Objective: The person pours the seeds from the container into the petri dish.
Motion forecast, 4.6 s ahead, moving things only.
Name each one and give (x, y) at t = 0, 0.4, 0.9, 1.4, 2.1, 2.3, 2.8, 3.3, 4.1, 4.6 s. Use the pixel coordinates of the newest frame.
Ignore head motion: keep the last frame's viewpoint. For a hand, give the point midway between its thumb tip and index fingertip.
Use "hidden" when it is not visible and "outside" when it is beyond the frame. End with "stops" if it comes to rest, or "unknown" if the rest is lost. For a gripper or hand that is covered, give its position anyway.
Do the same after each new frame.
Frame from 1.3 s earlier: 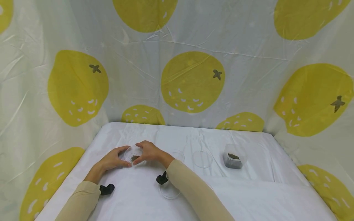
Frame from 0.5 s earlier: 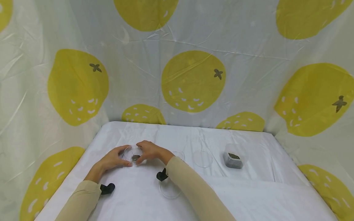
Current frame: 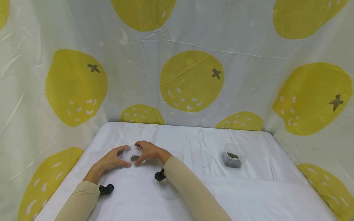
left hand: (133, 156) (133, 156) (133, 157) (132, 156) (129, 149) (128, 146) (129, 140) (137, 136) (153, 137) (163, 141)
right hand: (137, 155) (137, 155) (137, 156) (137, 155) (141, 144) (142, 142) (152, 134) (163, 129) (182, 128) (197, 129)

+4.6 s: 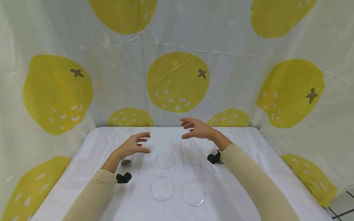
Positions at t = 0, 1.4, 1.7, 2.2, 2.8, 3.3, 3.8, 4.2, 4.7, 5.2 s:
clear square seed container: (222, 153) (222, 153) (222, 153) (223, 153) (222, 152) (218, 150) (210, 149) (201, 148) (189, 148) (184, 149)
left hand: (153, 142) (165, 160) stops
right hand: (185, 129) (232, 138) (235, 144) (229, 153) (228, 150) (224, 147) (215, 146) (205, 145) (192, 144) (187, 145)

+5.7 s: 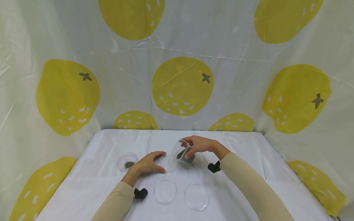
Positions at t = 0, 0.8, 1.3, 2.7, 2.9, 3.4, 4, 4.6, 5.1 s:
right hand: (186, 149) (184, 150) (182, 151) (179, 151) (179, 151) (178, 151) (178, 152) (178, 151) (182, 149)

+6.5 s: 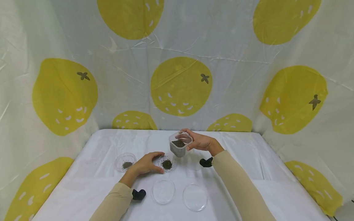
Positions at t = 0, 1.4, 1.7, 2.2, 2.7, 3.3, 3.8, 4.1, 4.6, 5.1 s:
clear square seed container: (180, 145) (202, 143) (215, 145) (225, 151) (229, 157) stops
right hand: (186, 142) (209, 140) (222, 144) (234, 149) (237, 156) (236, 158) (238, 151) (239, 145) (231, 140) (222, 139)

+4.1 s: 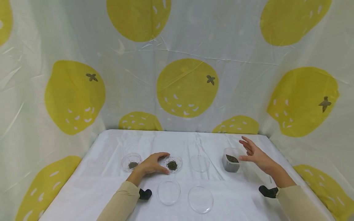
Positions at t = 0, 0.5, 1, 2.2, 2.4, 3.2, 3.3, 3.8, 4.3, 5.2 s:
clear round petri dish lid: (200, 163) (200, 163) (200, 163) (200, 163) (200, 163) (199, 162) (199, 162) (195, 163) (191, 161) (189, 155)
right hand: (245, 147) (238, 142) (228, 141) (205, 152) (203, 155) (203, 165) (203, 165) (198, 164) (195, 161) (190, 154)

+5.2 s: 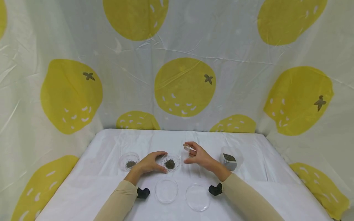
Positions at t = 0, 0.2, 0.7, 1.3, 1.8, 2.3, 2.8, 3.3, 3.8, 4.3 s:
clear round petri dish lid: (186, 154) (182, 154) (175, 156) (173, 159) (171, 160) stops
right hand: (188, 153) (184, 153) (178, 155) (175, 157) (173, 160) (172, 161) (172, 161) (172, 162) (173, 163) (174, 159)

